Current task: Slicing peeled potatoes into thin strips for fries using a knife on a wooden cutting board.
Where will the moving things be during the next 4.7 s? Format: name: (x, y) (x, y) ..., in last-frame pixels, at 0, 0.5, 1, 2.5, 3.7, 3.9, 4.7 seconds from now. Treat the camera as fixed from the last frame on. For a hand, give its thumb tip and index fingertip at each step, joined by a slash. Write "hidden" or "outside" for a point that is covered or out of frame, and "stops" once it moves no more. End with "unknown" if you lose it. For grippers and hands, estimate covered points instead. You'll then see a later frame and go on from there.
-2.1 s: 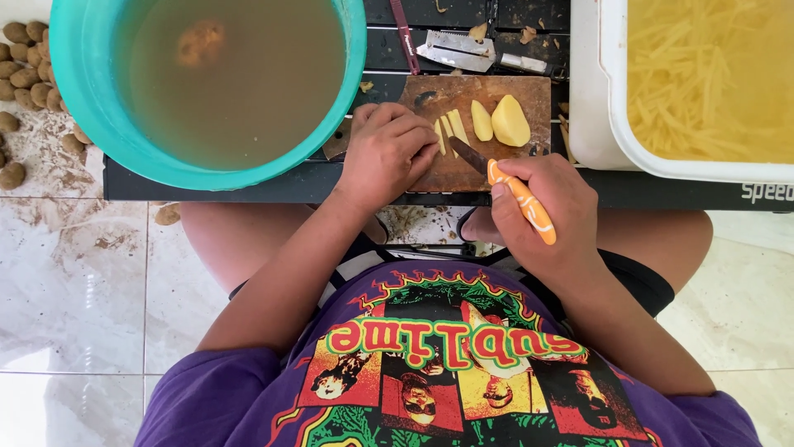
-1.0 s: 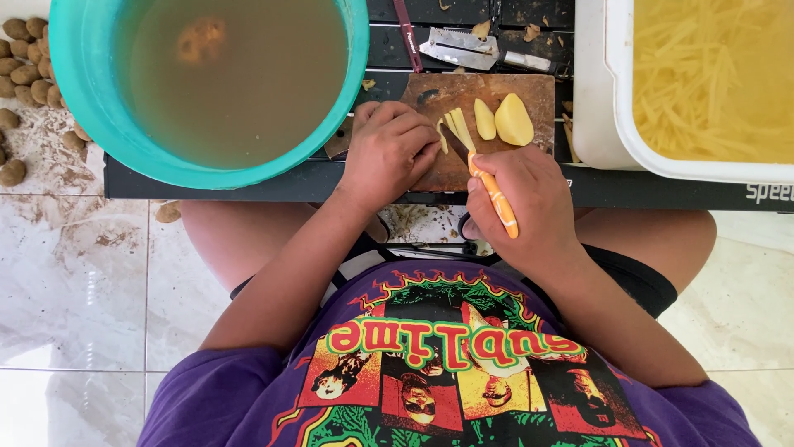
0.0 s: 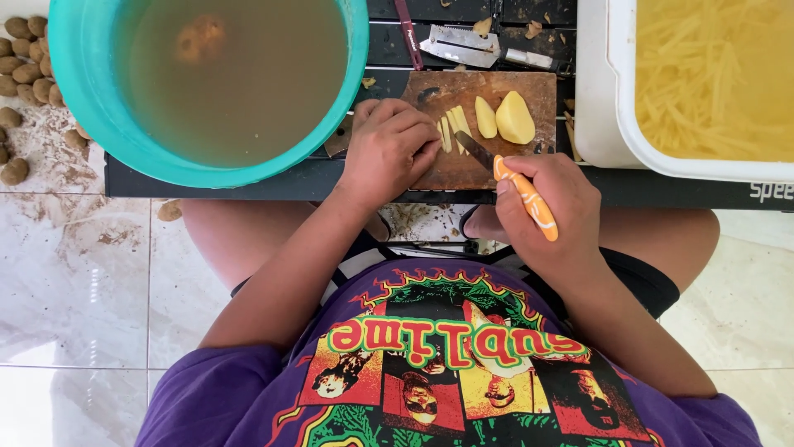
knife with orange patterned handle: (504, 174) (526, 167) (540, 171) (534, 158) (525, 155) stops
bunch of thin potato strips: (454, 129) (454, 129) (455, 136) (452, 132) (446, 139) (447, 142) (453, 147)
left hand: (439, 135)/(439, 138) (439, 138)/(436, 137) (443, 138)/(441, 135) (441, 138)/(442, 124) (427, 150)/(465, 78) (429, 154)/(462, 81) (439, 149)/(447, 116)
right hand: (505, 180)/(503, 163) (527, 173)/(531, 156) (550, 174)/(548, 164) (577, 168)/(560, 144) (564, 161)/(552, 141) stops

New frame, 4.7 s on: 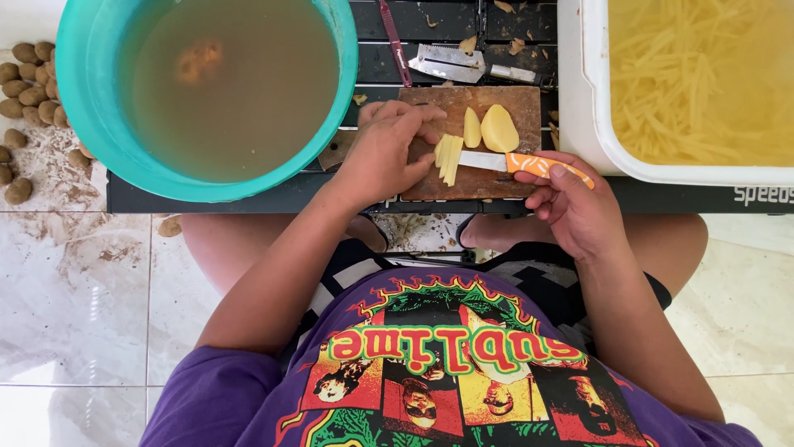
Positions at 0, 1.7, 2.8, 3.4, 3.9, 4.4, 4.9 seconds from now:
knife with orange patterned handle: (517, 164) outside (706, 6) (750, 74) (743, 73) (733, 68) (774, 100)
narrow peeled potato wedge: (471, 128) (474, 129) (472, 126) (455, 144) (445, 135) stops
left hand: (433, 159)/(440, 127) (461, 143)/(463, 126) (458, 144)/(458, 128) (444, 154)/(444, 140) (426, 148)/(433, 137) (426, 152)/(429, 146) (434, 136)/(444, 115)
right hand: (557, 167)/(542, 150) outside (725, 6)/(717, 0) (780, 56)/(762, 62) (760, 79)/(774, 58) (777, 88)/(788, 51) outside

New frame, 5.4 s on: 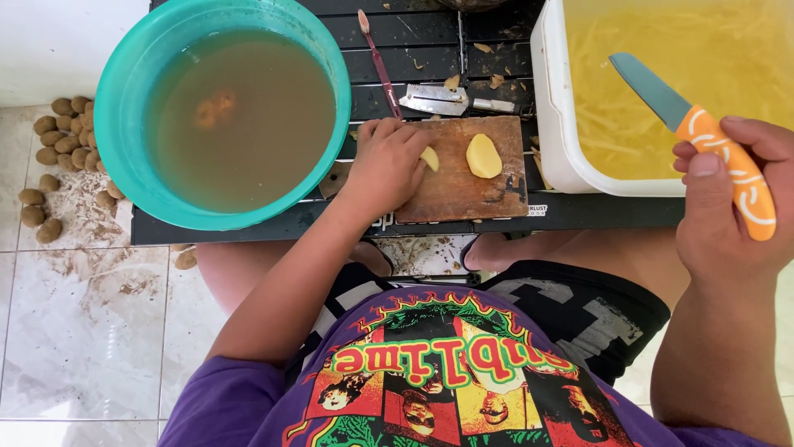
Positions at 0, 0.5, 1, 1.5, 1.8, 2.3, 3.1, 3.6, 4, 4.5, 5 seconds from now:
knife with orange patterned handle: (696, 129) (559, 210) (469, 201) (470, 181) (454, 164) (452, 186) (483, 214) (477, 201) (454, 190) (456, 217) (489, 215)
narrow peeled potato wedge: (429, 158) (434, 167) (437, 169) (436, 168) (437, 168) stops
left hand: (424, 161)/(427, 138) (415, 177)/(426, 158) (430, 183)/(429, 172) (436, 176)/(429, 170) (434, 174)/(426, 173) (438, 175)/(427, 171) (435, 175)/(428, 168) (435, 172)/(430, 168) (434, 170)/(429, 169) (434, 172)/(428, 171) (436, 175)/(434, 163)
right hand: (710, 153)/(736, 127) (564, 225)/(576, 205) (465, 217)/(467, 197) (464, 194)/(466, 172) (449, 172)/(452, 159) (443, 202)/(447, 185) (482, 235)/(478, 214) (476, 220)/(475, 198) (448, 211)/(450, 189) (450, 239)/(451, 223) (485, 236)/(486, 216)

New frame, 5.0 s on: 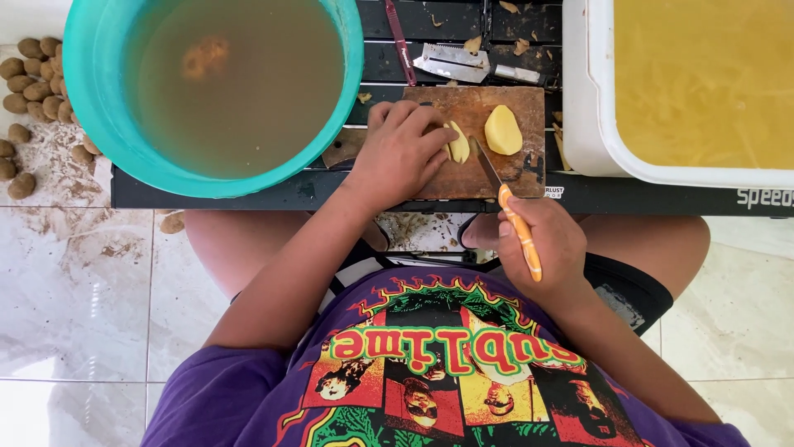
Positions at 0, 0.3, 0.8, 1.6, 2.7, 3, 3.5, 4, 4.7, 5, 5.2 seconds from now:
knife with orange patterned handle: (507, 200) (496, 182) (487, 192) (486, 194) (491, 190) (489, 195) (493, 193) (487, 195) stops
left hand: (449, 152)/(448, 138) (449, 153)/(446, 139) (446, 153)/(465, 128) (448, 149)/(469, 131) (449, 149)/(451, 139) (447, 147)/(446, 136) (447, 151)/(447, 142) (447, 153)/(447, 142) (447, 154)/(455, 129) stops
right hand: (502, 221)/(504, 200) (493, 205)/(497, 182) (476, 213)/(484, 190) (473, 214)/(486, 193) (479, 206)/(491, 192) (482, 212)/(493, 196) (482, 211)/(493, 194) (479, 214)/(490, 198) (472, 210)/(482, 194) stops

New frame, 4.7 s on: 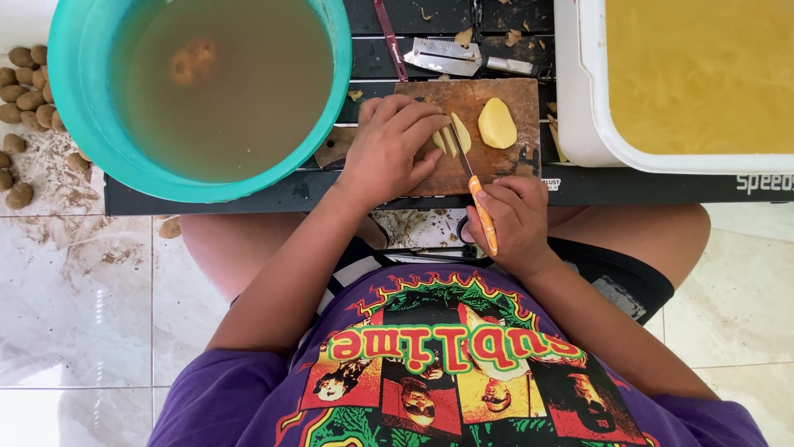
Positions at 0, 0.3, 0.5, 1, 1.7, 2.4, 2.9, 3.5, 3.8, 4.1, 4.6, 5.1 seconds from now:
knife with orange patterned handle: (476, 189) (476, 188) (477, 188) (474, 199) (483, 195) (468, 199) (462, 193) (491, 221) (517, 202) (522, 196) (532, 174) (535, 172)
left hand: (441, 151)/(448, 125) (439, 147)/(452, 126) (439, 147)/(454, 126) (440, 149)/(444, 124) (441, 151)/(434, 138) (438, 148)/(433, 148) (438, 148)/(433, 146) (439, 145)/(431, 145) (440, 147)/(433, 148) (439, 148)/(440, 146) (437, 159)/(432, 142) (445, 153)/(433, 141)
right hand: (468, 207)/(477, 191) (467, 206)/(473, 189) (466, 205)/(474, 188) (466, 216)/(470, 203) (477, 212)/(486, 199) (462, 216)/(465, 203) (456, 209)/(458, 197) (483, 240)/(495, 224) (509, 221)/(522, 206) (525, 213)/(536, 195) (540, 184)/(544, 164) (550, 184)/(550, 161)

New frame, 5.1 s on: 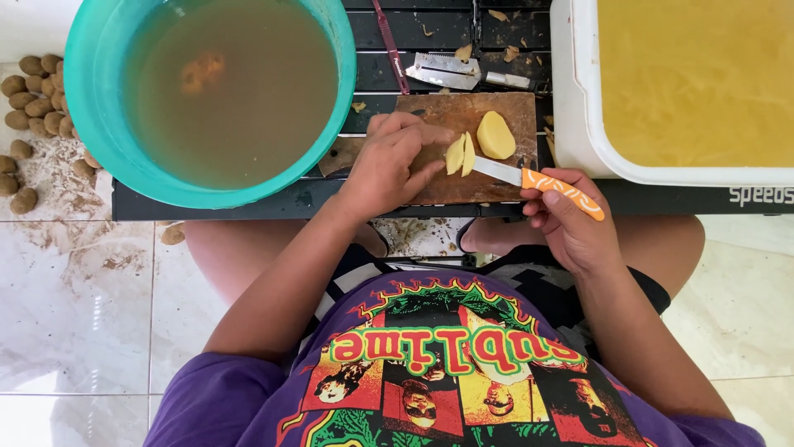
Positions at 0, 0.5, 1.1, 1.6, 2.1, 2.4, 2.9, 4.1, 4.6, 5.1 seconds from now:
knife with orange patterned handle: (533, 180) (639, 185) outside (707, 184) (536, 179) (498, 185) (466, 191) stops
narrow peeled potato wedge: (460, 154) (553, 120) hidden hidden hidden hidden hidden hidden hidden hidden
large peeled potato chunk: (495, 135) (500, 132) (502, 138) (473, 155) (443, 155) (446, 157) (445, 161) (448, 158) (447, 160) (445, 151)
left hand: (445, 161)/(434, 150) (463, 170)/(484, 118) (485, 156)/(500, 127) (464, 171)/(466, 145) (443, 174)/(442, 135) (441, 179)/(441, 141) (444, 183)/(455, 130) (441, 182)/(453, 135) (446, 182)/(451, 139) (444, 177)/(440, 138)
right hand: (548, 192)/(548, 169) (672, 211)/(663, 180) outside (699, 216)/(749, 196) (511, 247)/(528, 199) (491, 230)/(505, 184) (474, 234)/(471, 185) (474, 233)/(468, 188) (471, 238)/(465, 193) (468, 237)/(468, 191)

